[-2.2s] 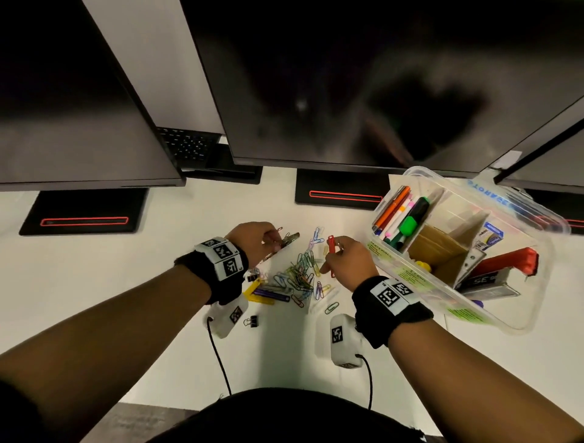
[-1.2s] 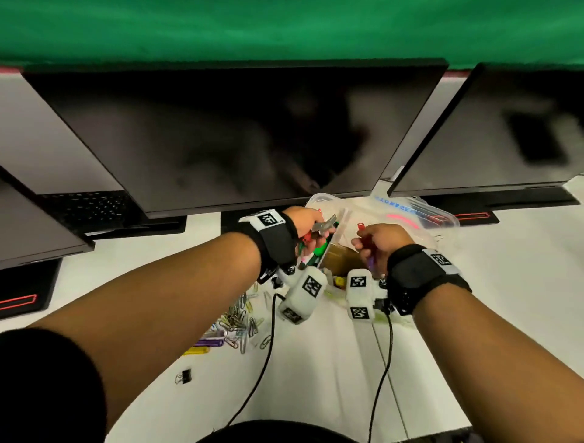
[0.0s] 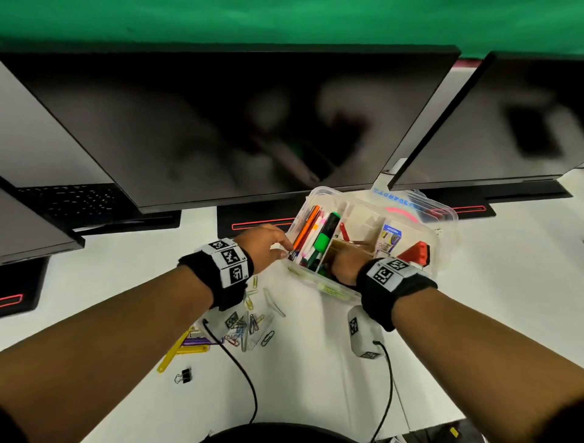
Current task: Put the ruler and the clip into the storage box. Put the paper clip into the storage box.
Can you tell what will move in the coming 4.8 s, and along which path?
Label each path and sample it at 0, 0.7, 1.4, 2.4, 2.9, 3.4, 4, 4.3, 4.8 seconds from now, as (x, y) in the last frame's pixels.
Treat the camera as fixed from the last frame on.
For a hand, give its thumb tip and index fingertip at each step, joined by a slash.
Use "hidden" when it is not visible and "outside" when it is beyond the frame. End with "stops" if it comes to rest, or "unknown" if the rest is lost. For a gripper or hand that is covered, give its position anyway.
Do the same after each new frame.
yellow and purple fastener strips: (190, 346) (190, 346) (190, 346) (203, 328) (217, 324) (209, 316) (159, 304) (133, 319) (195, 273)
white fastener strips: (261, 331) (261, 331) (261, 331) (261, 331) (255, 322) (267, 291) (206, 327) (203, 331) (234, 274)
left hand: (287, 252)/(293, 248) (287, 251)/(294, 248) (188, 328)/(186, 314) (190, 325)/(193, 328) (207, 330)/(205, 319) (204, 319)/(197, 325) (148, 320)/(160, 318) (133, 330)/(127, 340) (196, 283)/(188, 293)
right hand: (330, 259)/(325, 255) (354, 239)/(360, 246) (259, 327)/(245, 327) (265, 301)/(258, 302) (251, 327)/(248, 317) (258, 293)/(261, 287) (205, 331)/(208, 320) (205, 330)/(209, 324) (231, 273)/(230, 281)

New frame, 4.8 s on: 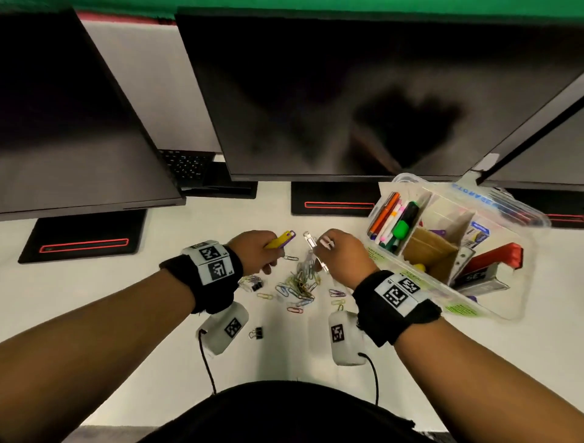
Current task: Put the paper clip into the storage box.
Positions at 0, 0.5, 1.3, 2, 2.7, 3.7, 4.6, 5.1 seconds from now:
yellow and purple fastener strips: (281, 240) (441, 200) hidden hidden hidden hidden hidden hidden
white fastener strips: (316, 247) (460, 228) hidden hidden hidden hidden hidden hidden
black binder clip: (256, 333) (256, 333) (256, 333) (256, 333) hidden (273, 296) (260, 317) hidden
black binder clip: (256, 286) (256, 286) (256, 286) (256, 286) (256, 286) (256, 286) (275, 274) hidden
bunch of colored paper clips: (301, 283) (301, 283) (301, 283) (301, 283) (301, 283) (301, 283) (271, 287) (287, 290)
left hand: (284, 249)/(279, 257) (441, 212)/(442, 217) (328, 211)/(334, 211) (252, 292)/(247, 248) (299, 292)/(304, 265) (280, 333)/(275, 268) (269, 323)/(253, 271) (268, 291)/(269, 260)
right hand: (318, 245)/(316, 252) (452, 216)/(455, 224) (364, 207)/(360, 208) (338, 283)/(330, 281) (444, 209)/(441, 199) (317, 320)/(324, 292) (271, 294)/(278, 264) (295, 274)/(300, 246)

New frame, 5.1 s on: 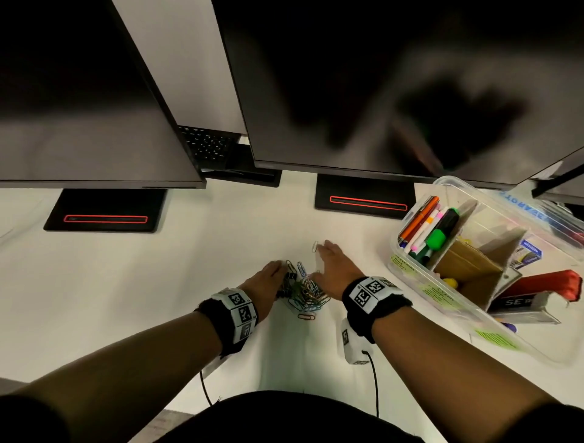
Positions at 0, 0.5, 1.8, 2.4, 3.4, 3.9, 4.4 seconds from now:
clear plastic storage box: (485, 269) (485, 269) (485, 269) (485, 269) (495, 267) (442, 259) (442, 262)
black binder clip: hidden hidden (297, 263) (310, 260) (309, 254) (317, 206) (404, 212)
black binder clip: hidden hidden (345, 271) (424, 237) hidden hidden hidden
bunch of colored paper clips: (301, 290) (298, 286) (312, 295) stops
left hand: (281, 288)/(285, 255) (298, 295)/(291, 257) (302, 263)/(304, 262) (316, 261)/(318, 261) (316, 257)/(321, 260) (330, 208)/(336, 211) (412, 219)/(416, 220)
right hand: (311, 273)/(319, 244) (297, 295)/(297, 261) (344, 274)/(334, 275) (403, 238)/(399, 237) (417, 273)/(401, 244) (369, 258)/(354, 231) (412, 309)/(404, 287)

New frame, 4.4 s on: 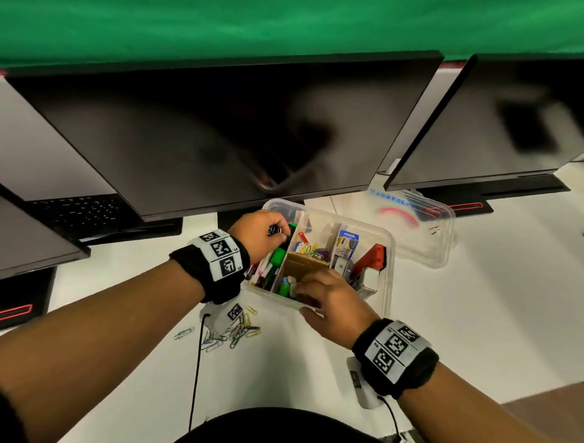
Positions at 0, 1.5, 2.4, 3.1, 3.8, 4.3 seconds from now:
bunch of colored paper clips: (232, 331) (226, 327) (223, 318) (199, 300) (303, 227) (310, 247)
left hand: (283, 233)/(289, 233) (193, 355)/(186, 307) (216, 324)/(212, 315) (183, 291)/(191, 288) (296, 225)/(297, 221) (293, 225)/(304, 211)
right hand: (302, 310)/(294, 293) (233, 346)/(244, 308) (223, 318)/(224, 312) (193, 307)/(198, 303) (303, 236)/(302, 233) (319, 235)/(315, 229)

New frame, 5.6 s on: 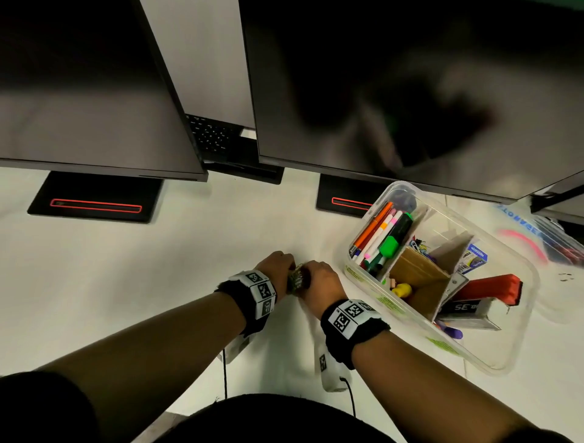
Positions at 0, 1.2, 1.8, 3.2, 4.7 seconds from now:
small bunch of colored paper clips: (297, 279) (297, 278) (369, 218) hidden hidden
yellow paper clips: hidden (300, 308) (300, 308) (300, 308) (318, 299)
left hand: (295, 284)/(291, 270) (296, 276)/(295, 275) (375, 216)/(377, 216) (291, 296)/(287, 277) (290, 301)/(288, 298)
right hand: (299, 284)/(302, 271) (305, 279)/(303, 283) (377, 222)/(370, 227) (309, 301)/(304, 289) (318, 300)/(318, 300)

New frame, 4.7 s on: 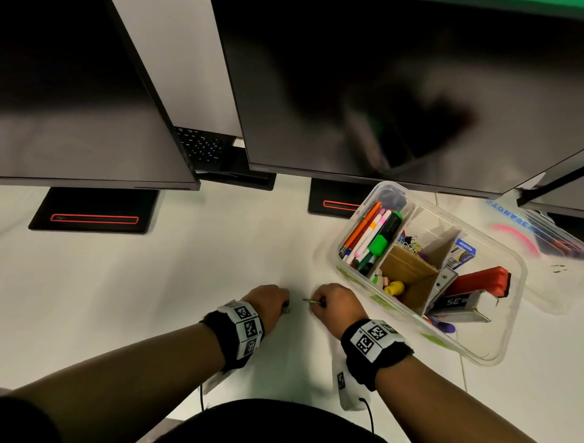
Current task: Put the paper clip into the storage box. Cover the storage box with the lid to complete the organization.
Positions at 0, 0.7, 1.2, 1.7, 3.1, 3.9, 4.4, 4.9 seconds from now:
clear plastic storage box: (429, 272) (429, 272) (429, 272) (420, 270) (326, 256) (320, 261) stops
clear lid with pink handle: (522, 252) (522, 252) (522, 252) (544, 239) (463, 245) (363, 195) (324, 236) (322, 245)
yellow paper clips: (312, 301) (337, 259) (445, 233) hidden hidden hidden hidden hidden
silver paper clips: (286, 306) (308, 234) (434, 231) hidden hidden hidden hidden hidden
left hand: (285, 303)/(283, 301) (302, 233)/(308, 233) (433, 221)/(441, 223) (357, 225)/(367, 203) (258, 257)/(252, 207) (265, 180)/(273, 180) (248, 205)/(250, 212) (251, 218)/(238, 216)
right hand: (313, 301)/(313, 302) (333, 260)/(330, 260) (442, 234)/(440, 231) (527, 260)/(519, 253) (529, 257)/(519, 229) (463, 168)/(465, 143) (401, 256)/(414, 241) (402, 267)/(412, 253)

